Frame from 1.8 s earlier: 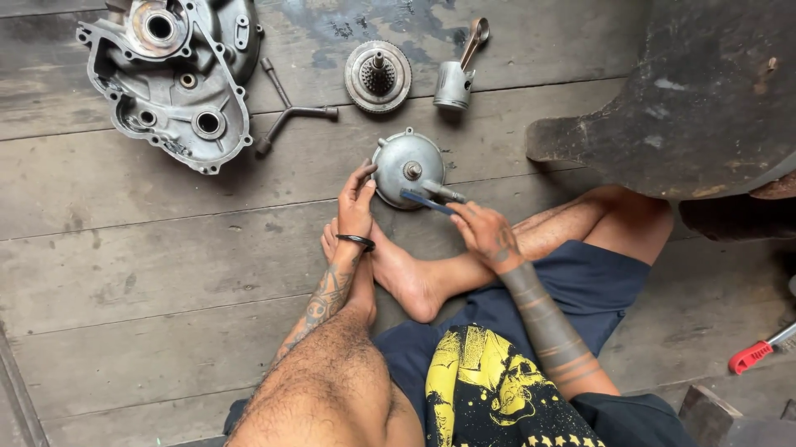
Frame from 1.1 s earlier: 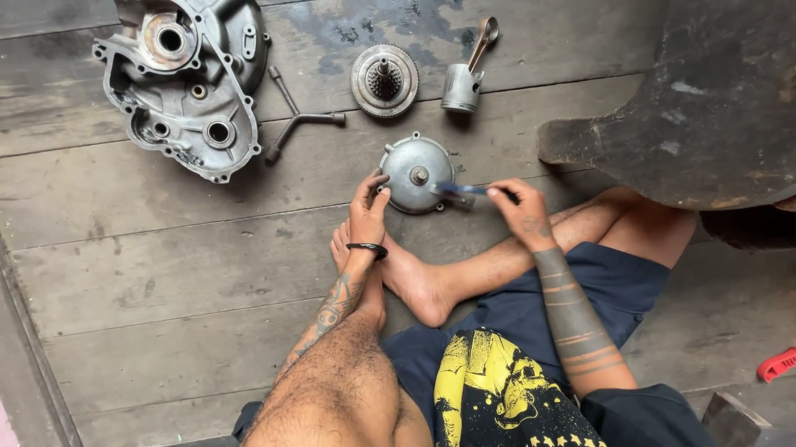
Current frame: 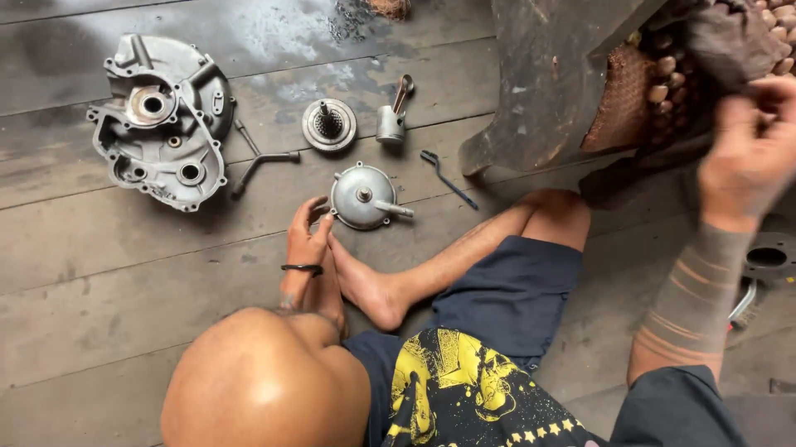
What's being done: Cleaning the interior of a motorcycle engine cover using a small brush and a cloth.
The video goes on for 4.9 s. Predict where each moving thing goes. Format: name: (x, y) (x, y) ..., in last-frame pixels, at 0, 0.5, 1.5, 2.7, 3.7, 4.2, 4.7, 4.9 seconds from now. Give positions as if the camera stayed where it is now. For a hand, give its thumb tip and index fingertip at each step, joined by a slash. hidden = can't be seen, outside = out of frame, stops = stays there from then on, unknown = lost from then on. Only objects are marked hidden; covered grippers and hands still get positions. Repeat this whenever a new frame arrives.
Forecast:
brown cloth rag: (734, 45) (554, 112) (354, 187) (370, 191) (355, 190) (368, 204) (376, 192) (371, 201)
left hand: (329, 221)/(323, 201) (345, 219)/(332, 172) (310, 197)/(301, 171) (345, 218)/(350, 177) (347, 219)/(342, 170) (346, 218)/(342, 172) (349, 228)/(360, 190) (347, 225)/(331, 177)
right hand: (743, 117)/(756, 97) (668, 225)/(670, 230) (382, 172)/(384, 151) (363, 226)/(369, 193) (362, 229)/(348, 164) (381, 232)/(381, 202) (368, 216)/(378, 189) (368, 224)/(375, 186)

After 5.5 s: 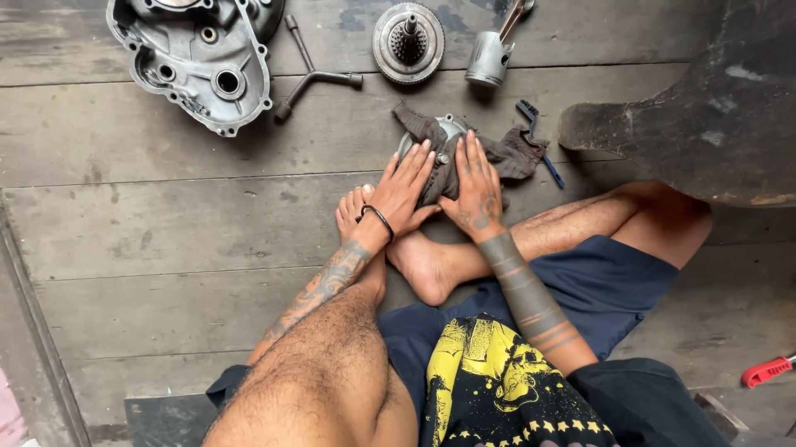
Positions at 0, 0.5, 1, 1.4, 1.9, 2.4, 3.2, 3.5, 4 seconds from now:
round silver engine cover: (438, 151) (443, 153) (455, 154) (455, 154) (460, 160) (458, 159) (460, 162) stops
brown cloth rag: (458, 161) (462, 176) (455, 183) (460, 182) (467, 171) (461, 166) (462, 164) (461, 177) (464, 215)
left hand: (437, 213)/(432, 154) (422, 198)/(406, 143) (423, 191)/(412, 161) (431, 194)/(432, 171) (434, 194)/(435, 137) (442, 207)/(442, 132) (440, 201)/(443, 129) (437, 209)/(434, 150) (443, 201)/(453, 187)
right hand: (442, 199)/(457, 141) (461, 206)/(473, 174) (458, 200)/(473, 201) (485, 199)/(487, 181) (495, 187)/(492, 165) (468, 189)/(484, 142) (467, 187)/(482, 143) (466, 204)/(484, 169) (487, 216)/(473, 200)

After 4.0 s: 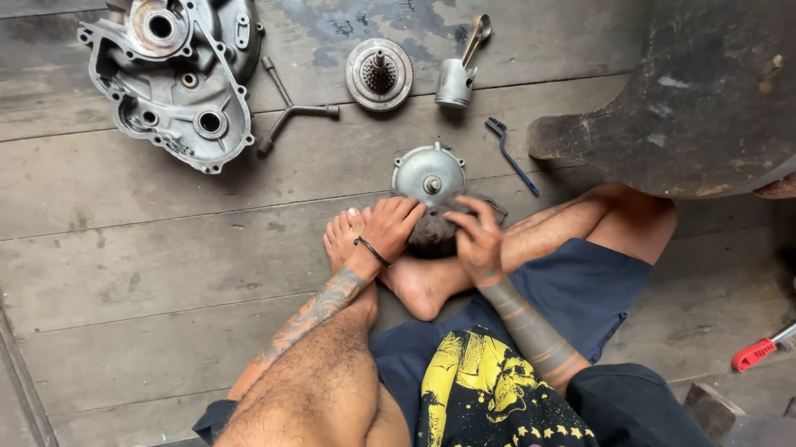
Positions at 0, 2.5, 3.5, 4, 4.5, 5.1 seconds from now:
round silver engine cover: (429, 180) (430, 182) (411, 173) stops
small blue-handled brush: (511, 158) (511, 158) (467, 204) (467, 197) (464, 196) (465, 188)
left hand: (419, 214)/(427, 201) (442, 219)/(426, 156) (412, 194)/(389, 146) (396, 191)/(387, 145) (397, 190)/(392, 147) (415, 196)/(392, 146)
right hand: (461, 226)/(446, 212) (496, 194)/(507, 161) (472, 207)/(471, 201) (474, 204)/(473, 197) (468, 205)/(467, 199) (474, 195)/(472, 189)

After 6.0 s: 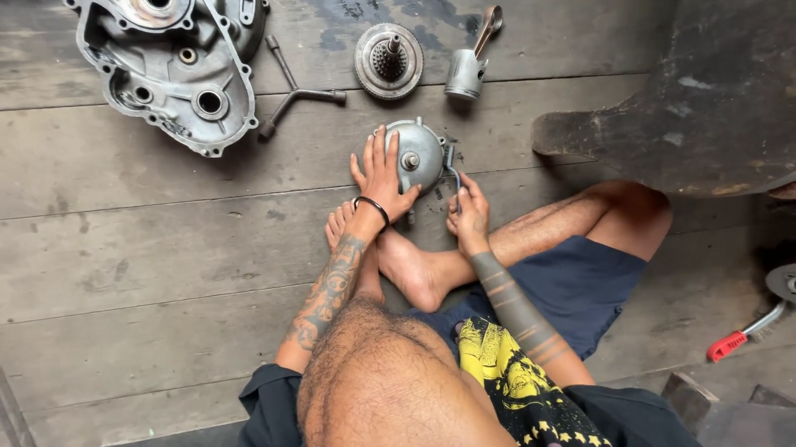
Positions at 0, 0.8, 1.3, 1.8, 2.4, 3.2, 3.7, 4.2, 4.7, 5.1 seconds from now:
round silver engine cover: (409, 158) (410, 159) (414, 163) (418, 163) (434, 177) (404, 158) (407, 159) (415, 153) stops
small blue-handled brush: (455, 184) (465, 149) (458, 145) (452, 140) (488, 180) (450, 185) (454, 181) (462, 192) (457, 194) (476, 188)
left hand: (419, 189)/(395, 131) (419, 195)/(398, 133) (411, 202)/(409, 135) (413, 202)/(414, 135) (404, 198)/(419, 147) (407, 186)/(395, 127) (410, 190)/(400, 129) (426, 181)/(402, 129) stops
right hand: (464, 193)/(460, 174) (469, 162)/(463, 138) (467, 154)/(456, 134) (459, 149)/(448, 130) (493, 189)/(482, 171) (454, 193)/(453, 171) (456, 188)/(458, 168) (461, 204)/(464, 178) (462, 204)/(458, 179) (477, 198)/(473, 172)

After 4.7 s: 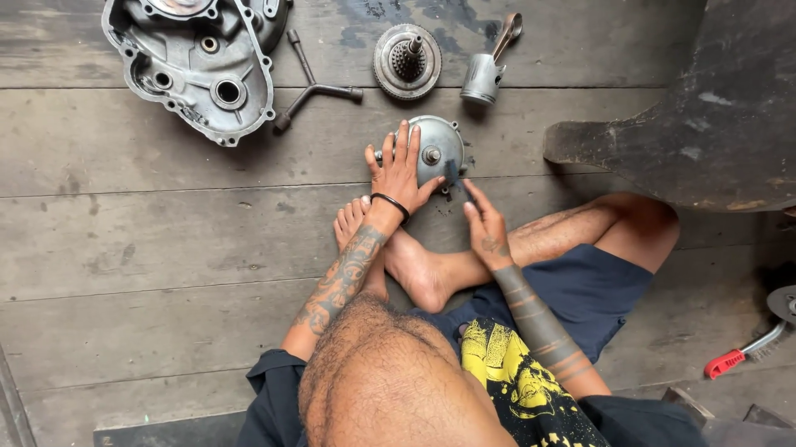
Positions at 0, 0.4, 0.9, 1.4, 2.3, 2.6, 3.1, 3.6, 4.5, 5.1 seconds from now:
small blue-handled brush: (468, 195) (487, 190) (477, 184) (485, 190) (465, 196) (463, 197) (477, 192) (466, 205) (486, 185) (458, 204)
left hand: (441, 182)/(415, 129) (441, 182)/(415, 130) (440, 182)/(415, 130) (442, 181)/(416, 129) (446, 180)/(409, 131) (447, 180)/(408, 132) (447, 180)/(408, 132) (444, 180)/(407, 132) (431, 188)/(408, 155) (422, 192)/(407, 152)
right hand: (472, 205)/(469, 180) (488, 200)/(485, 174) (479, 196)/(477, 170) (485, 191)/(476, 172) (462, 204)/(466, 175) (463, 208)/(470, 184) (479, 203)/(476, 182) (464, 213)/(467, 186) (493, 192)/(486, 169) (470, 207)/(456, 184)

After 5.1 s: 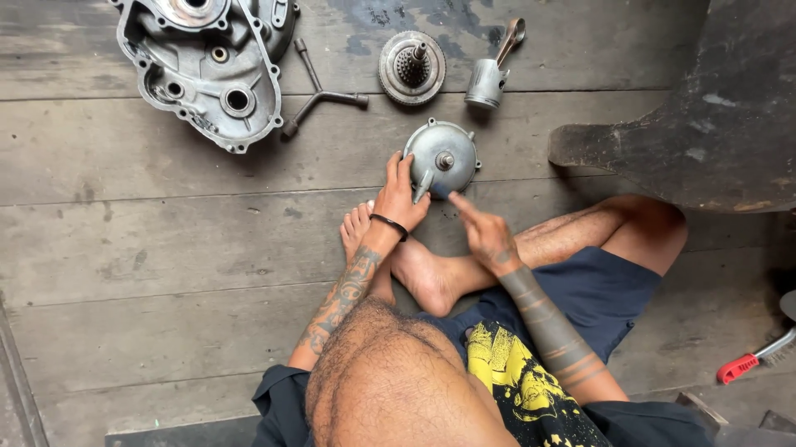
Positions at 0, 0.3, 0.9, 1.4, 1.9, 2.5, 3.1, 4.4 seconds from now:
round silver engine cover: (442, 159) (439, 160) (438, 160) (438, 161) (436, 162) (435, 160) (433, 159) (403, 162)
small blue-handled brush: (463, 207) (471, 210) (479, 196) (477, 190) (469, 193) (465, 208) (487, 182) (475, 183)
left hand: (427, 196)/(411, 156) (425, 196)/(410, 157) (424, 196)/(409, 156) (423, 197)/(408, 156) (422, 198)/(407, 157) (416, 208)/(404, 156) (400, 211)/(403, 155) (411, 186)/(396, 134)
right hand: (474, 210)/(460, 188) (478, 213)/(465, 192) (480, 211)/(467, 189) (480, 203)/(467, 183) (473, 205)/(461, 186) (473, 212)/(459, 193) (489, 195)/(473, 174) (472, 191)/(456, 176)

